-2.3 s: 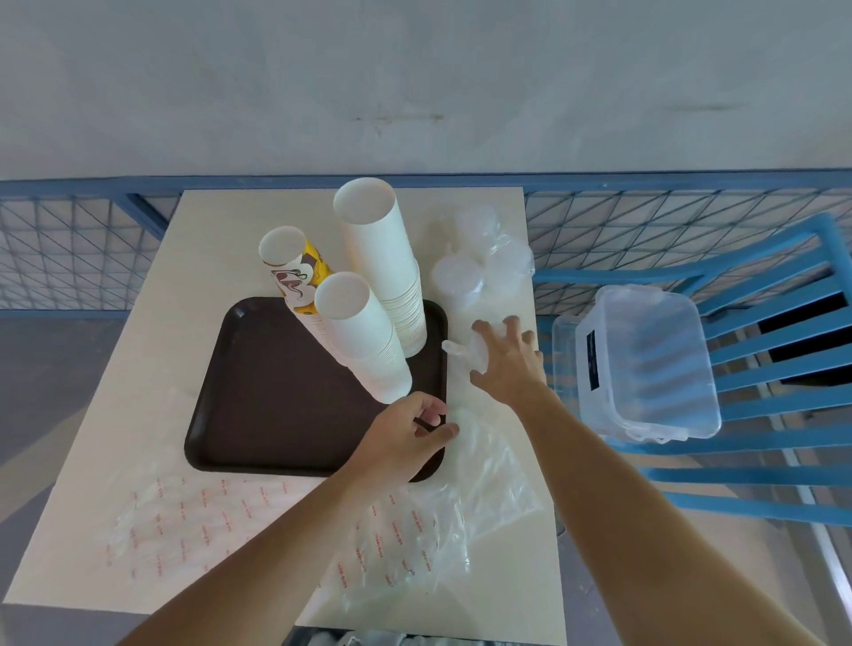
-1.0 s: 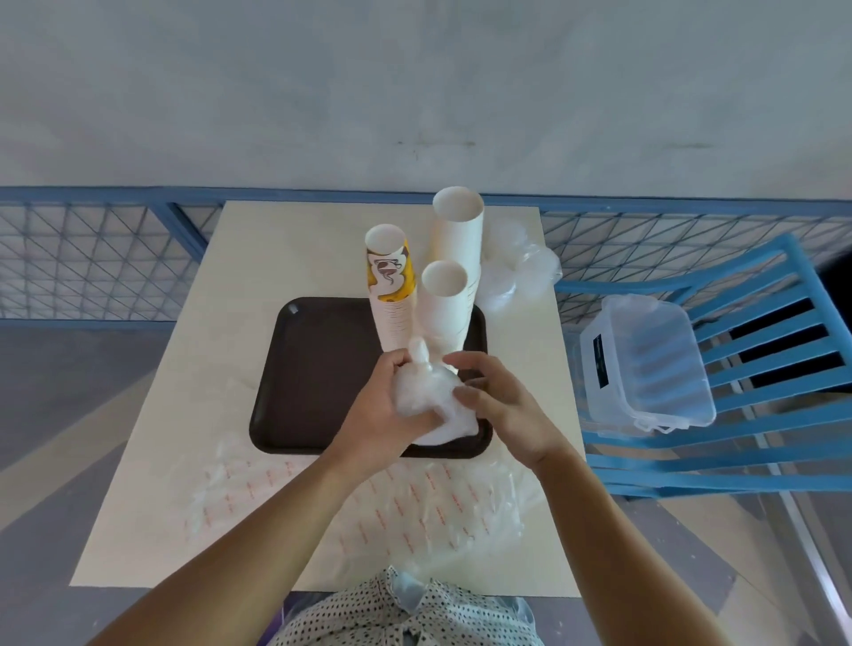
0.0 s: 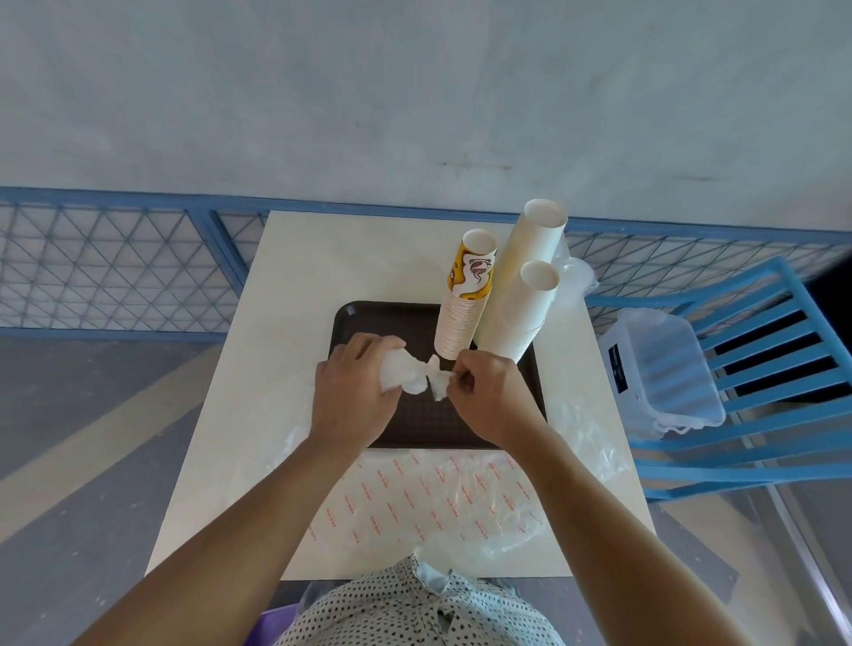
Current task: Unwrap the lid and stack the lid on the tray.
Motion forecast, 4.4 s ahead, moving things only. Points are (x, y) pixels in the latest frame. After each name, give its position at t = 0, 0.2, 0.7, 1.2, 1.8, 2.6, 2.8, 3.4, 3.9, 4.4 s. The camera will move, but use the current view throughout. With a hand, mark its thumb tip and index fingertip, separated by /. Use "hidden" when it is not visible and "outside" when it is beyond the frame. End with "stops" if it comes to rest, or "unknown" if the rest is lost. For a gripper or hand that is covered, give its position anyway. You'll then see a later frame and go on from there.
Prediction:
plastic bag of cup lids: (403, 372) (401, 374) (410, 369) (377, 361) (387, 386) (420, 393) (432, 391) (421, 404) (424, 400) (441, 391)
left hand: (393, 385)/(397, 342) (386, 390)/(393, 347) (402, 380)/(417, 344) (358, 370)/(376, 341) (398, 377)/(394, 351) (411, 347)/(421, 363) (417, 349)/(420, 353) (408, 340)/(411, 335) (405, 311)/(398, 286) (405, 270)/(400, 263)
right hand: (453, 381)/(455, 383) (467, 383)/(474, 391) (440, 375)/(448, 394) (482, 382)/(488, 396) (467, 332)/(459, 303) (444, 339)/(421, 353) (435, 350)/(444, 355) (428, 366)/(415, 370) (432, 365)/(425, 362) (452, 378)/(444, 371)

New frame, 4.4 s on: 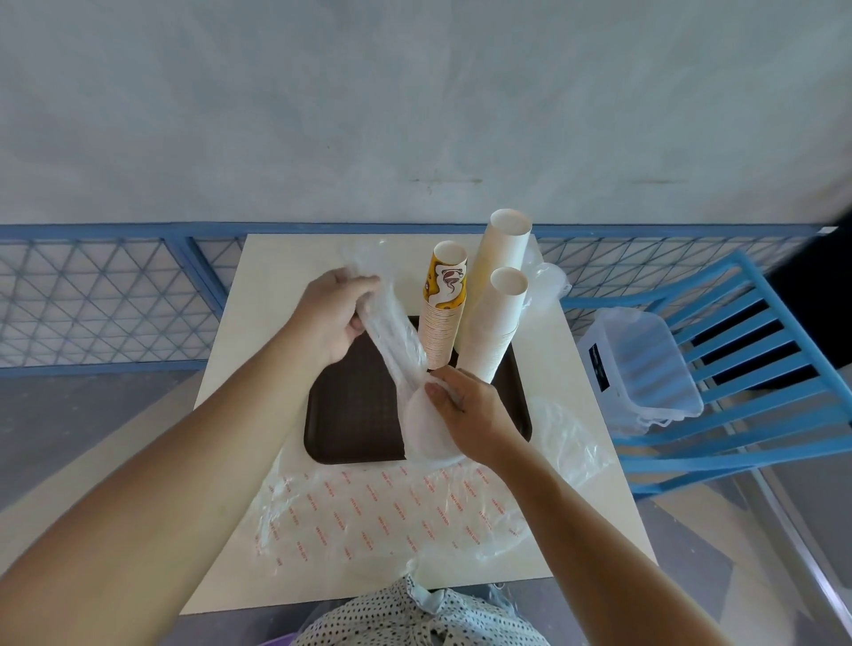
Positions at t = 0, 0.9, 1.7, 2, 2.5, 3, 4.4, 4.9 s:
plastic bag of cup lids: (421, 400) (416, 369) (398, 380) (405, 369) (407, 351) (389, 369) (395, 381) (394, 376)
left hand: (379, 284)/(374, 278) (415, 337)/(416, 342) (388, 324)/(388, 338) (382, 346)/(383, 335) (400, 407)/(403, 396) (370, 355)/(380, 336) (376, 362)/(393, 349) (369, 376)/(386, 351)
right hand: (431, 386)/(423, 379) (427, 356)/(428, 338) (396, 349)/(403, 349) (408, 350)/(408, 346) (428, 338)/(418, 324) (408, 336)/(411, 331) (405, 351)/(389, 348) (422, 349)/(414, 337)

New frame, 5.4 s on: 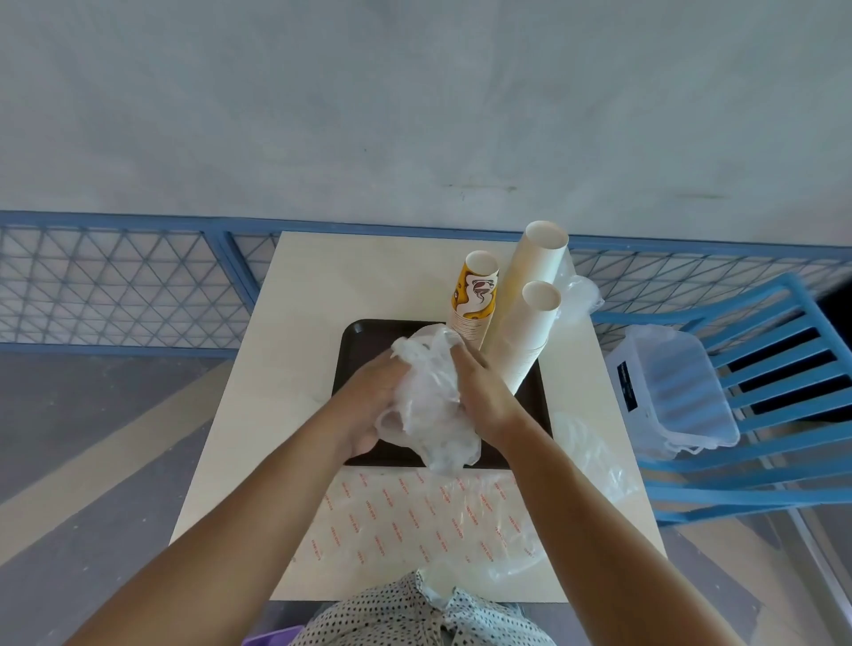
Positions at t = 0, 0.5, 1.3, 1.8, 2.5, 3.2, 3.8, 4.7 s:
plastic bag of cup lids: (431, 394) (421, 380) (420, 363) (429, 371) (457, 376) (522, 372) (529, 377) (523, 387)
left hand: (432, 360)/(442, 375) (405, 361)/(418, 372) (380, 328)/(407, 331) (385, 325)/(417, 329) (401, 343)/(413, 355) (498, 367)/(483, 360) (489, 372)/(509, 357) (511, 339)/(512, 345)
right hand: (446, 334)/(425, 331) (451, 358)/(445, 358) (445, 391)/(452, 397) (427, 367)/(419, 352) (470, 364)/(469, 344) (535, 353)/(527, 333) (547, 353)/(538, 331) (549, 353)/(525, 350)

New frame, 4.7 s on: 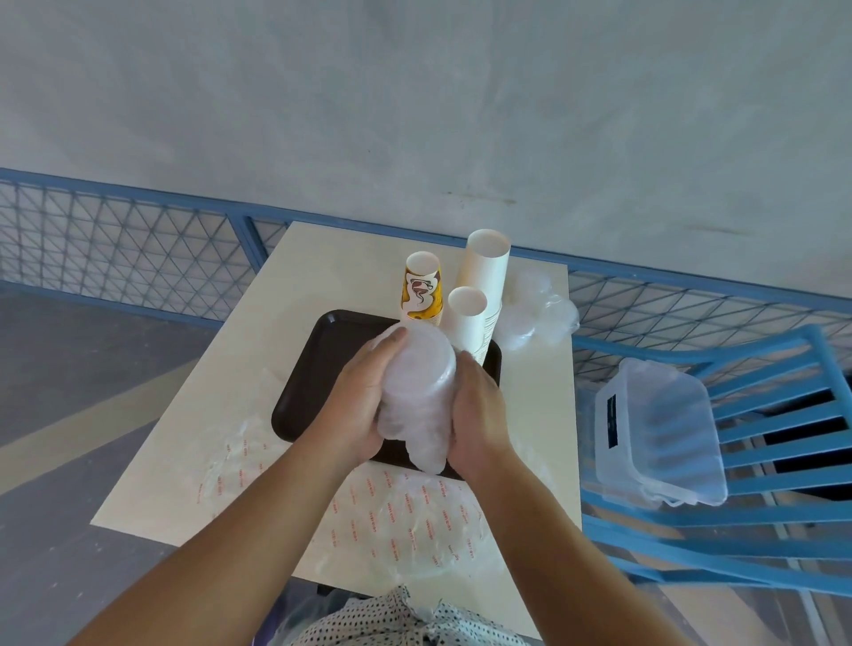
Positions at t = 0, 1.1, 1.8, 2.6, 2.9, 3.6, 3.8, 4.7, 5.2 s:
plastic bag of cup lids: (418, 385) (395, 407) (360, 396) (264, 359) (246, 360) (223, 354) (211, 349) (211, 345) (205, 368)
translucent white cup lid: hidden hidden hidden hidden hidden (247, 322) (252, 318) (307, 293) (325, 393)
left hand: (409, 335)/(422, 343) (406, 347)/(405, 347) (335, 349)/(366, 346) (257, 313)/(293, 320) (244, 307)/(287, 324) (221, 299)/(264, 311) (212, 299)/(255, 305) (189, 300)/(225, 306) (180, 325)/(220, 333)
right hand: (446, 355)/(429, 349) (399, 411)/(396, 329) (352, 418)/(363, 330) (238, 360)/(250, 296) (217, 359)/(239, 300) (215, 343)/(241, 286) (217, 337)/(247, 284) (270, 307)/(308, 258) (302, 406)/(324, 366)

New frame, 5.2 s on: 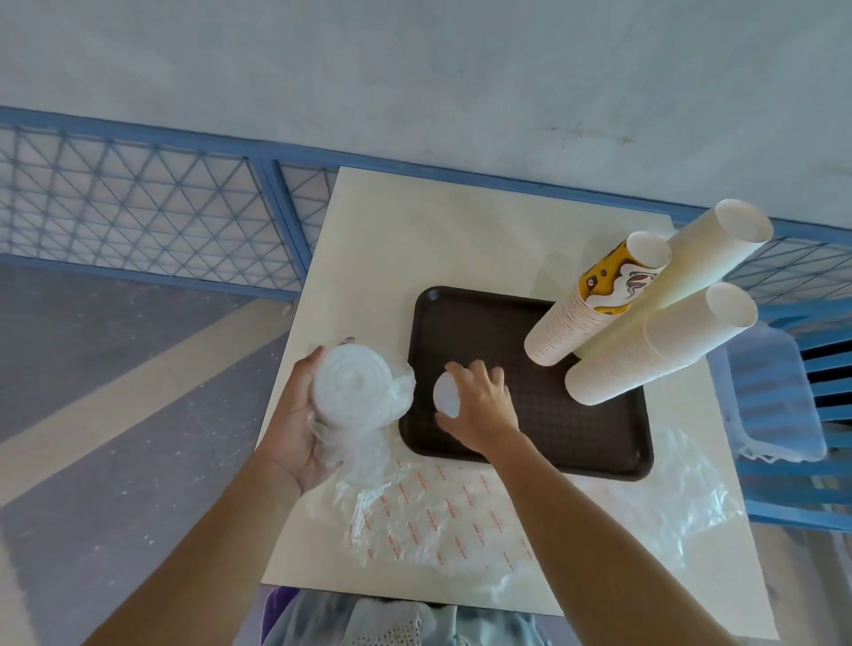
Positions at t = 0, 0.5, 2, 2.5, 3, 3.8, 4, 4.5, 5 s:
plastic bag of cup lids: (357, 398) (372, 399) (400, 407) (399, 413) (403, 411) (355, 409) (357, 410) (366, 405) (364, 407)
translucent white cup lid: (454, 394) (453, 395) hidden hidden (453, 424) hidden hidden hidden hidden
translucent white cup lid: hidden hidden hidden (410, 377) (433, 339) (453, 394) stops
left hand: (323, 348)/(354, 345) (342, 349)/(374, 346) (376, 342)/(427, 356) (382, 347)/(421, 351) (390, 347)/(431, 353) (331, 356)/(360, 379) (334, 356)/(364, 374) (345, 356)/(376, 372) (344, 355)/(374, 368)
right hand: (435, 414)/(451, 363) (437, 419)/(458, 361) (387, 426)/(399, 338) (391, 419)/(409, 330) (402, 377)/(443, 291) (445, 420)/(462, 356) (444, 423)/(457, 361) (439, 428)/(441, 365) (433, 424)/(443, 363)

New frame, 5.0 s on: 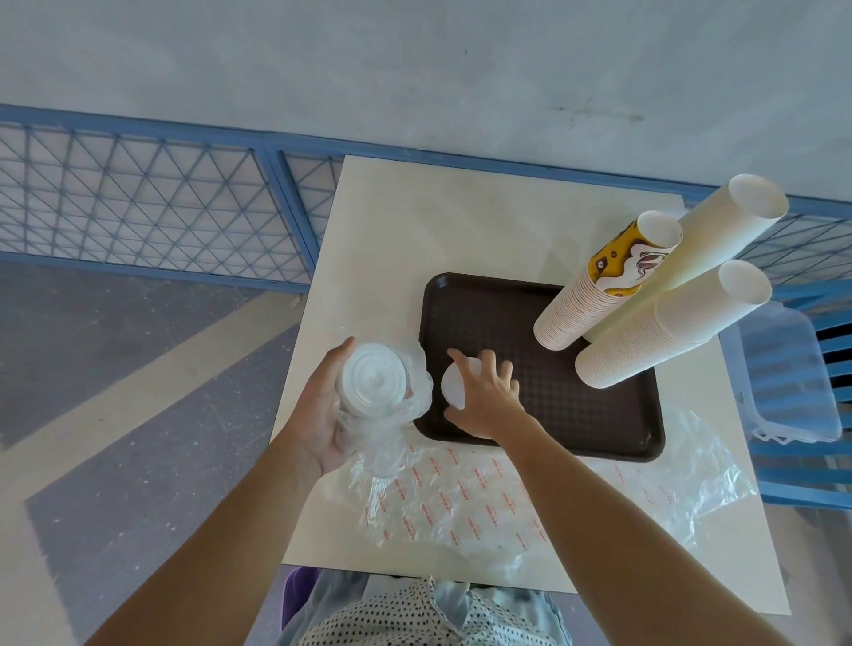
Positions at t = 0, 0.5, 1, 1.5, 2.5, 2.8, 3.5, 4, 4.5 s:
plastic bag of cup lids: (377, 392) (384, 393) (398, 390) (423, 386) (427, 397) (422, 393) (392, 380) (380, 386) (380, 387)
translucent white cup lid: hidden hidden hidden hidden (442, 364) (446, 358) (520, 306) (467, 384) (465, 383)
left hand: (356, 341)/(386, 354) (363, 342)/(392, 355) (375, 338)/(403, 349) (398, 323)/(442, 339) (409, 322)/(454, 335) (404, 317)/(454, 328) (377, 336)/(410, 359) (356, 338)/(393, 347) (364, 339)/(398, 347)
right hand: (444, 409)/(453, 349) (445, 411)/(456, 340) (477, 351)/(479, 320) (407, 404)/(424, 321) (418, 400)/(443, 318) (424, 392)/(452, 312) (489, 327)/(537, 264) (453, 409)/(467, 348) (445, 411)/(462, 346)

